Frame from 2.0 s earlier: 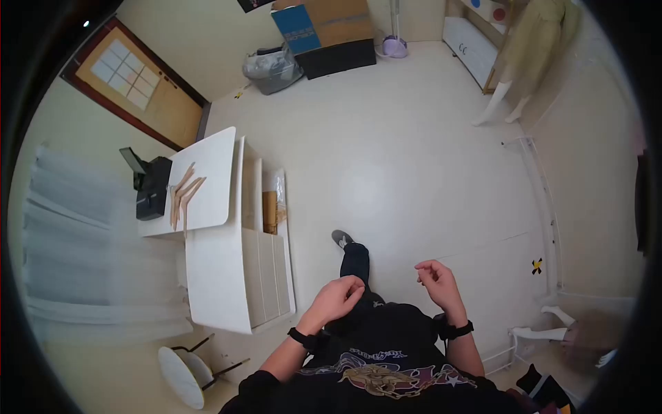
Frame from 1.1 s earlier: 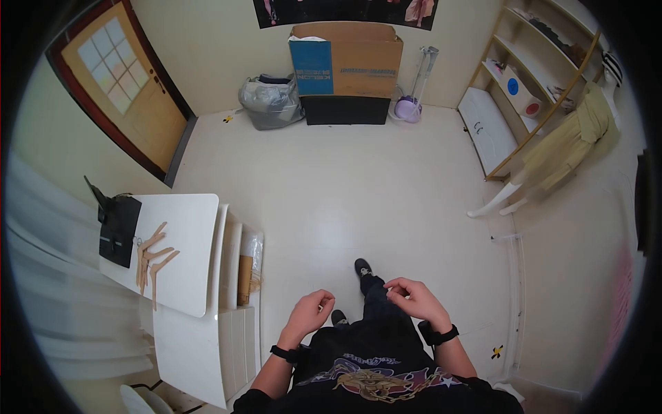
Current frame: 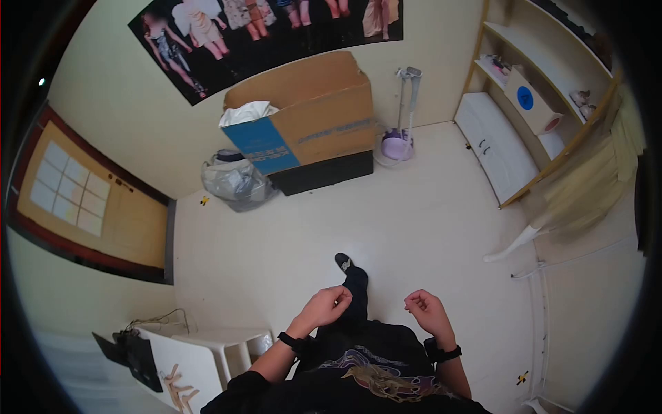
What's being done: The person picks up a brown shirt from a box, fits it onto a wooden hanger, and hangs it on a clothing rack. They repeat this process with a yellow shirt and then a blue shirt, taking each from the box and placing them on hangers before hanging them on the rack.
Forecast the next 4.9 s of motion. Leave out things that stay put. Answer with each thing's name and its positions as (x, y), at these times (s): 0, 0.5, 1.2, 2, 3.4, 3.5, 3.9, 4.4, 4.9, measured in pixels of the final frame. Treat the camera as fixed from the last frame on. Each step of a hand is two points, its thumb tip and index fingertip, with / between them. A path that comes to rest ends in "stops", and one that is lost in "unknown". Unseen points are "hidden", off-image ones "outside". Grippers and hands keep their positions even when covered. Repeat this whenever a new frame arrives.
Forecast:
brown sleeveless top: hidden (319, 99) (319, 99) (325, 117) (162, 240) (158, 250) (182, 282) (163, 335) (207, 379)
left hand: (348, 299)/(347, 297) (329, 164)/(330, 166) (289, 129)/(290, 131) (296, 124)/(297, 128) (163, 253)/(163, 255) (160, 256)/(159, 263) (202, 293)/(201, 305) (233, 332)/(242, 350) (246, 381)/(242, 388)
right hand: (406, 301)/(407, 302) (375, 184)/(375, 185) (314, 77)/(313, 76) (331, 117)/(331, 121) (184, 212)/(181, 215) (175, 227)/(170, 238) (180, 269)/(178, 284) (166, 322)/(164, 338) (187, 363)/(196, 378)

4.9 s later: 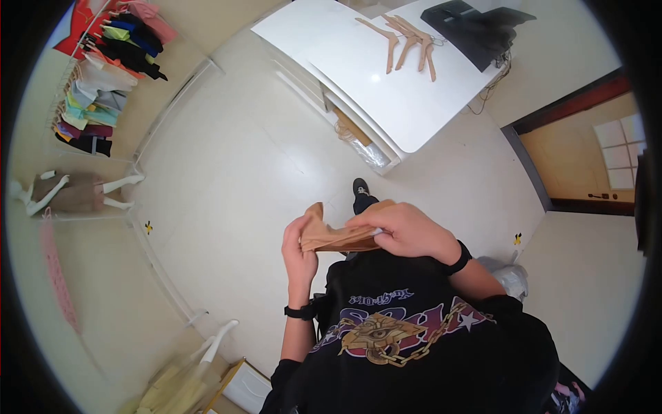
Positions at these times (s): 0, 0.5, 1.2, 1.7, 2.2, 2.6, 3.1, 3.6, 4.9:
brown sleeveless top: (339, 233) (291, 131) (256, 65) (246, 40) (220, 34) (217, 28) (182, 42) (161, 87) (126, 75)
wooden hanger: (391, 39) (391, 39) (391, 39) (392, 39) (385, 29) outside (195, 35) (194, 81) (130, 70)
left hand: (310, 236)/(309, 217) (238, 188)/(244, 174) (231, 70)/(238, 63) (214, 61)/(219, 59) (194, 46)/(200, 45) (195, 38)/(197, 38) (165, 45)/(167, 43) (135, 92)/(135, 92) (112, 83)/(113, 81)
right hand: (380, 237)/(349, 229) (344, 110)/(329, 105) (372, 62)/(379, 58) (388, 65)/(398, 56) (382, 41)/(389, 43) outside (192, 36)/(189, 39) (202, 57)/(196, 62) (142, 58)/(139, 62)

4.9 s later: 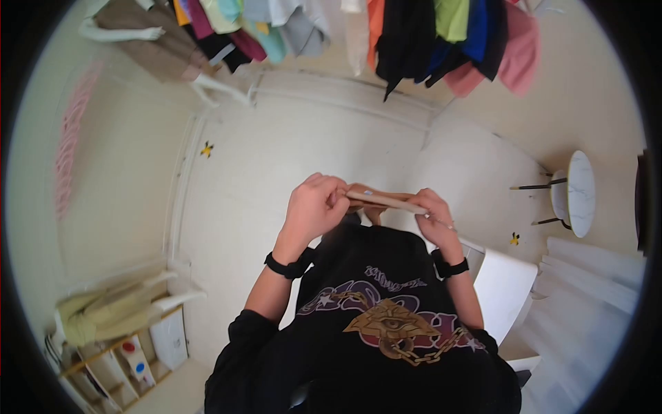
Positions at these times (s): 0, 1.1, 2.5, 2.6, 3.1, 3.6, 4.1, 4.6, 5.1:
brown sleeveless top: (372, 202) (352, 142) (339, 22) (334, 11) outside outside outside stops
wooden hanger: (387, 202) (369, 100) outside outside outside outside outside stops
left hand: (338, 193)/(341, 188) (315, 114)/(310, 110) (291, 83)/(290, 86) (289, 81)/(289, 84) (278, 65)/(279, 68) (285, 64)/(285, 67) (292, 51)/(294, 54) (265, 66)/(266, 68) (286, 68)/(287, 70)
right hand: (419, 209)/(410, 205) (415, 127)/(417, 114) (326, 17)/(334, 4) outside outside outside outside outside (333, 20)/(342, 28)

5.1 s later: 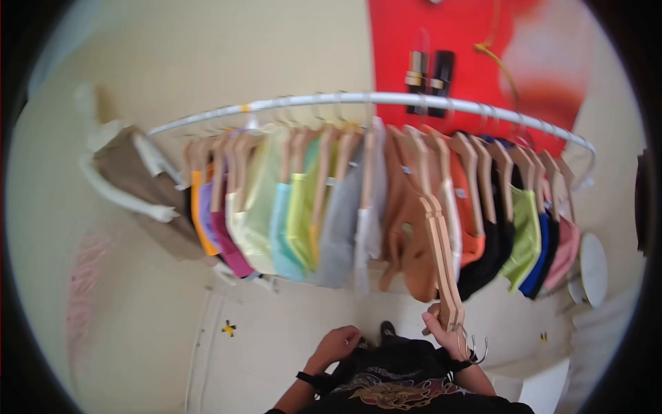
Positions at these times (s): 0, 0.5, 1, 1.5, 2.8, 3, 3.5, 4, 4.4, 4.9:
pair of wooden hangers: (446, 274) (480, 348) (492, 375) (523, 411) hidden hidden hidden hidden hidden hidden
left hand: (358, 336)/(357, 334) (433, 346)/(433, 343) (472, 364)/(475, 347) (519, 389)/(526, 386) outside unknown
right hand: (422, 314)/(431, 323) (454, 373)/(460, 377) (475, 391)/(478, 388) outside outside unknown

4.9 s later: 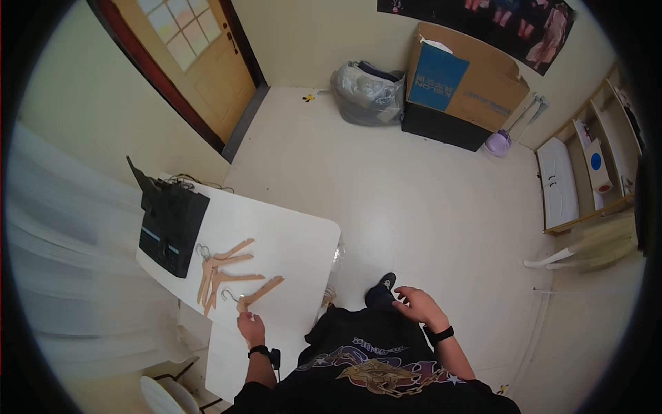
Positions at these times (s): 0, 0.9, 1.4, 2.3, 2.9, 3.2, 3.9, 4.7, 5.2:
brown shirt: hidden hidden hidden (471, 93) (471, 93) (471, 93) (470, 94) (481, 40) (514, 83)
left hand: (254, 316)/(250, 315) (447, 188)/(445, 188) (449, 118)/(447, 119) (471, 64)/(471, 55) (467, 64)/(465, 64) (465, 65)/(464, 65) (462, 65)/(461, 67) (462, 71)/(461, 71) (521, 92)/(508, 91)
right hand: (395, 304)/(397, 292) (480, 248)/(482, 248) (489, 164)/(490, 164) (499, 84)/(501, 79) (494, 75)/(496, 78) (492, 70)/(489, 78) (469, 92)/(464, 89) (498, 45)/(489, 39) (523, 81)/(518, 79)

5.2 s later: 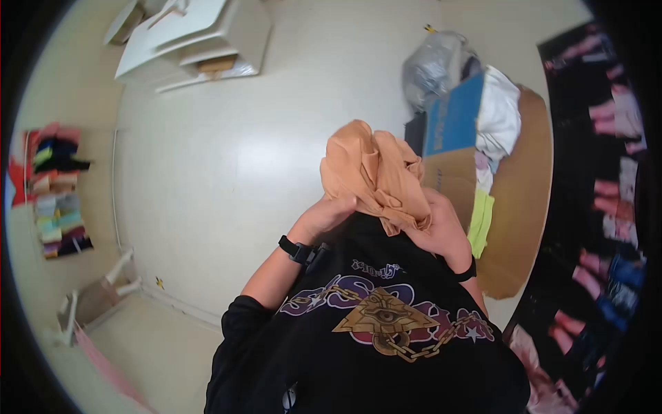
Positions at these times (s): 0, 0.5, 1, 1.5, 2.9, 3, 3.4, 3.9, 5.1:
brown shirt: (374, 176) (221, 199) (131, 160) (112, 124) (76, 158) (74, 157) (57, 140) (77, 103) (61, 93)
left hand: (352, 197)/(368, 172) (239, 228)/(233, 208) (141, 189)/(147, 176) (115, 150)/(117, 132) (91, 175)/(91, 171) (84, 172)/(85, 169) (60, 135)/(61, 131) (77, 120)/(80, 118) (59, 99)/(63, 88)
right hand: (395, 221)/(395, 199) (251, 190)/(246, 178) (133, 149)/(128, 147) (115, 137)/(108, 134) (65, 141)/(63, 146) (66, 143)/(65, 150) (71, 120)/(75, 125) (73, 104)/(70, 106) (66, 92)/(66, 87)

